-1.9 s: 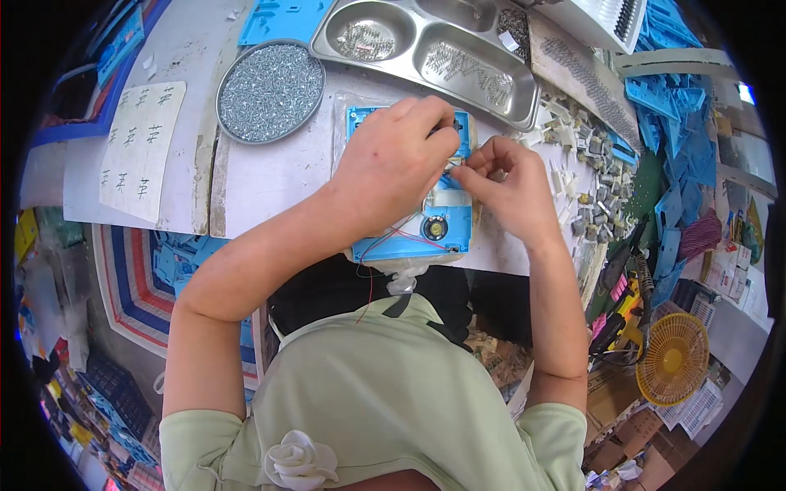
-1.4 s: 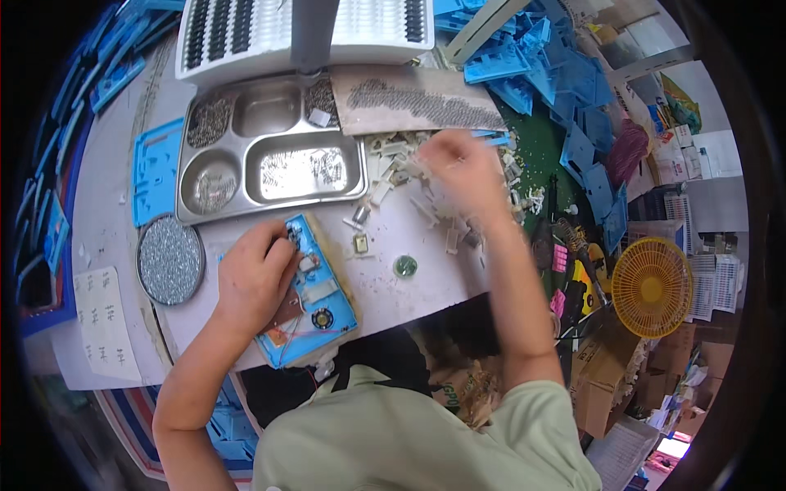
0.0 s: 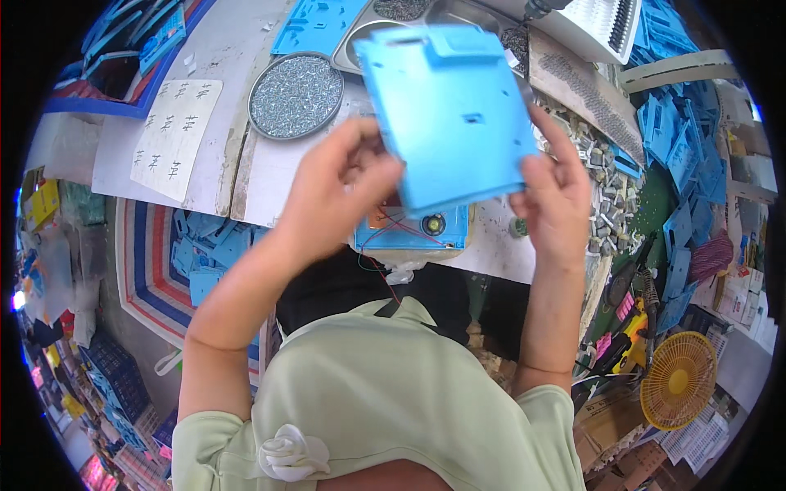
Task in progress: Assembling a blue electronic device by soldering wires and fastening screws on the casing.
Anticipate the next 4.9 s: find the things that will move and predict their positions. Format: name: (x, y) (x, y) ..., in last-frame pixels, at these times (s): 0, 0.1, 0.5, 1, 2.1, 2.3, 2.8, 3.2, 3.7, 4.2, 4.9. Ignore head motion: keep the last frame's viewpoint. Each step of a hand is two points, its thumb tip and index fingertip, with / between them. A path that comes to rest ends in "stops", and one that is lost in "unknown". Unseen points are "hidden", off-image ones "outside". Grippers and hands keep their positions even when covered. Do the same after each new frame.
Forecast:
blue plastic back cover: (450, 119) (540, 119) (473, 166) (419, 186) (409, 179) (405, 185) (388, 185) (388, 185) (396, 184) stops
left hand: (401, 180)/(397, 146) (390, 261)/(398, 232) (396, 232)/(400, 166) (386, 206)/(371, 129) (370, 199)/(359, 144) (360, 208)/(347, 154) (339, 211)/(329, 161) (340, 211)/(338, 166) (349, 209)/(356, 165) (335, 157)/(335, 138) (298, 95)/(287, 99)
right hand: (526, 159)/(533, 112) (587, 175)/(588, 142) (525, 222)/(536, 182) (451, 249)/(481, 203) (443, 249)/(466, 197) (444, 251)/(464, 201) (431, 249)/(454, 191) (434, 245)/(448, 188) (448, 234)/(456, 193) (377, 96)/(372, 88) (337, 67)/(348, 61)

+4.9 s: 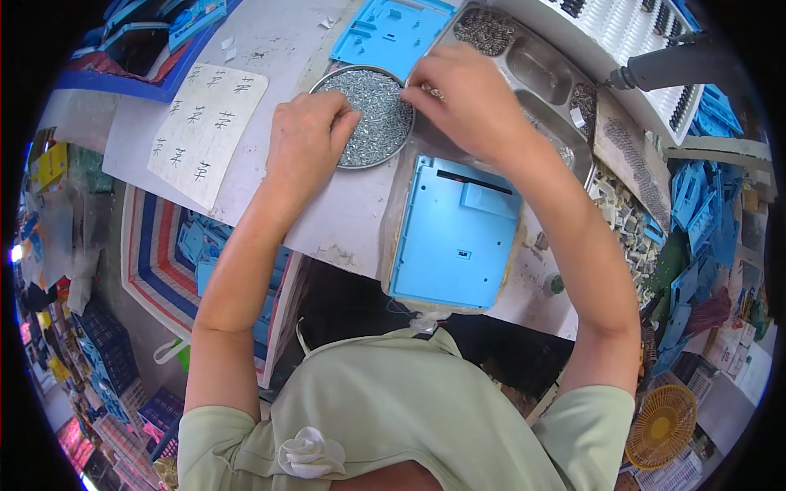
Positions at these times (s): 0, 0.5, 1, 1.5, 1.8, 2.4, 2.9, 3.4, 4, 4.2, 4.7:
gray electric screwdriver: (675, 66) (675, 66) (675, 66) (675, 66) (675, 66) (675, 66) (675, 66) (667, 72) (654, 79) (650, 82) (657, 254)
left hand: (359, 115)/(345, 116) (423, 174)/(411, 171) (425, 189)/(421, 183) (424, 187)/(422, 172) (424, 194)/(421, 176) (356, 131)/(352, 121) (348, 115)/(340, 112) (467, 284)/(481, 278) (349, 129)/(344, 123) (352, 121)/(341, 118) (387, 124)/(375, 115)
right hand: (410, 95)/(422, 89) (555, 187)/(556, 189) (535, 188)/(532, 187) (514, 181)/(519, 178) (517, 180)/(518, 177) (523, 246)/(529, 240) (495, 249)/(504, 240) (527, 259)/(538, 244) (668, 98)/(681, 76) (674, 81)/(650, 25) (617, 273)/(656, 156)

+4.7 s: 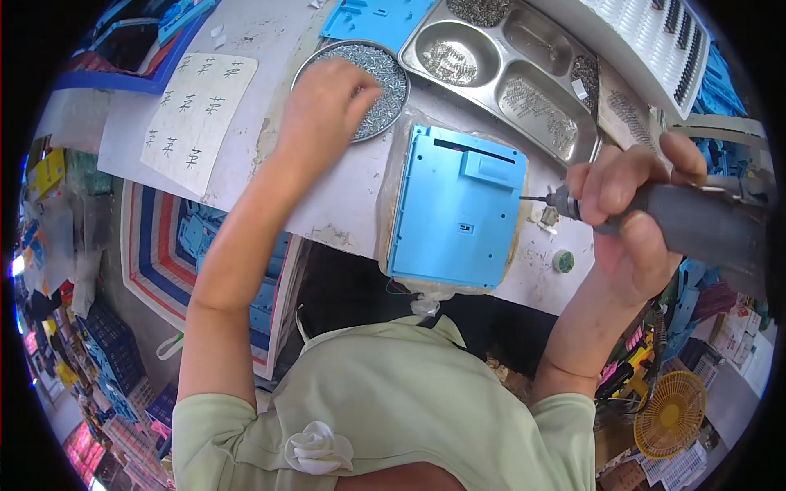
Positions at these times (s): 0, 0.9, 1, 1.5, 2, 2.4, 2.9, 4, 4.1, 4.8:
gray electric screwdriver: (675, 218) (675, 353) (673, 347) (664, 338) (656, 349) (661, 353) (659, 355) (616, 358) (616, 360) (590, 388)
left hand: (378, 99)/(366, 90) (476, 282)/(475, 268) (473, 276)/(473, 265) (475, 280)/(475, 271) (477, 293)/(479, 277) (479, 301)/(477, 280) (479, 293)/(481, 280) (455, 226)/(445, 216) (456, 228)/(448, 217) (466, 241)/(461, 226)
right hand: (635, 240)/(666, 109) (629, 398)/(688, 322) (630, 387)/(685, 311) (629, 385)/(688, 305) (612, 398)/(670, 320) (617, 405)/(679, 329) (614, 408)/(675, 331) (540, 342)/(577, 300) (540, 343)/(576, 301) (500, 334)/(532, 327)

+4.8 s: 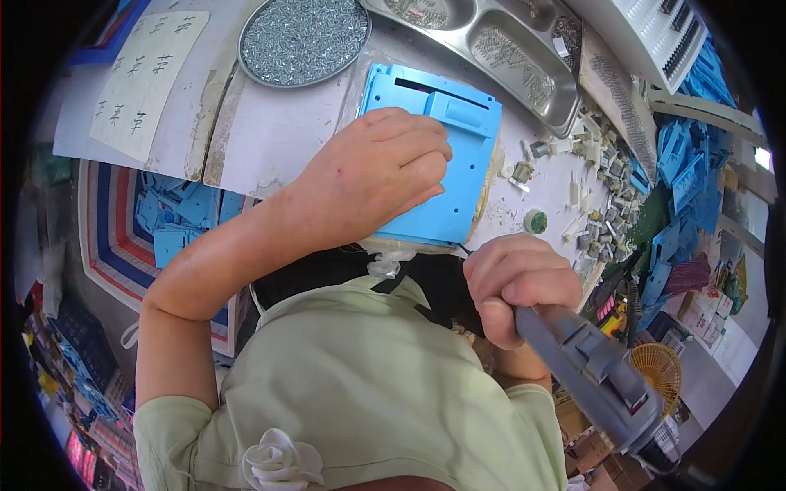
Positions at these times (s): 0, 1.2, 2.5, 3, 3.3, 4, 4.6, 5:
gray electric screwdriver: (577, 362) (649, 123) (654, 30) (559, 11) (565, 15) (539, 91) (459, 251) (466, 260)
left hand: (429, 194)/(424, 176) (425, 201)/(431, 176) (351, 125)/(337, 106) (401, 203)/(376, 197) (399, 196)/(378, 194) (366, 167)/(359, 151) (311, 55)/(309, 51) (318, 40)/(319, 35)
right hand: (472, 300)/(510, 292) (530, 67)/(559, 66) (514, 25)/outside (389, 12)/outside (393, 32)/(427, 2) (386, 187)/(450, 44) (310, 224)/(359, 155) (310, 213)/(336, 177)

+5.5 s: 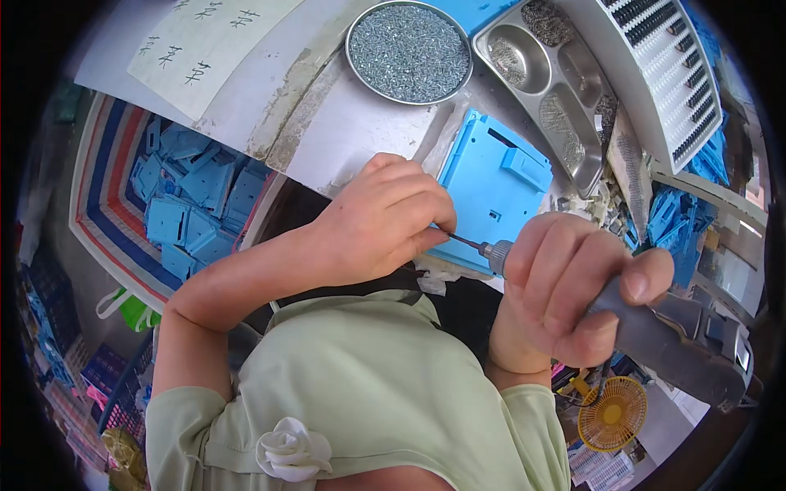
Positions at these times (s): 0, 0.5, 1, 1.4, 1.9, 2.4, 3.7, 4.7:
blue plastic back cover: (489, 193) (489, 193) (489, 193) (489, 193) (485, 184) (166, 235) hidden hidden
gray electric screwdriver: (639, 322) (568, 345) (644, 317) (624, 253) (647, 317) (654, 246) (692, 175) (692, 175)
blue casing with circuit board: hidden hidden hidden hidden hidden hidden (521, 58) (487, 197)
left hand: (428, 237)/(443, 227) (383, 179)/(404, 147) (476, 232)/(500, 220) (465, 228)/(491, 218) (483, 161)/(514, 134) (174, 226)/(162, 237) (390, 20)/outside (448, 250)/(470, 207)
right hand: (593, 349)/(644, 280) (429, 302)/(473, 278) (628, 285)/(650, 259) (589, 218)/(608, 209) (647, 307)/(671, 281) (649, 232)/(666, 207) (561, 191)/(525, 116) (507, 227)/(519, 221)

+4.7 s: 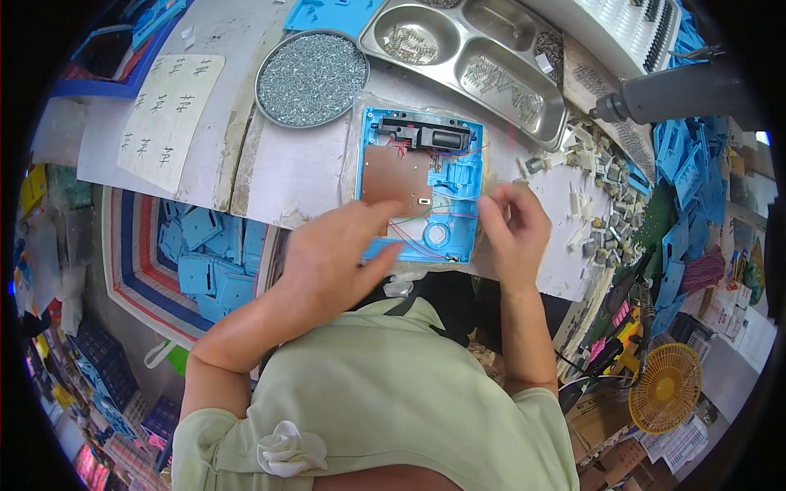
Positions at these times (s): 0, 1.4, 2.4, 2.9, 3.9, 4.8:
small round black speaker: hidden hidden (614, 121) (430, 233) (442, 233) (442, 233)
left hand: (398, 248)/(401, 200) (353, 265)/(360, 253) (350, 263)/(360, 248) (347, 261)/(359, 243) (504, 88)/(505, 84) (423, 235)/(436, 238)
right hand: (467, 209)/(479, 198) (581, 145)/(581, 134) (631, 124)/(634, 116) (440, 243)/(439, 229) (602, 228)/(604, 222) (463, 274)/(475, 248)

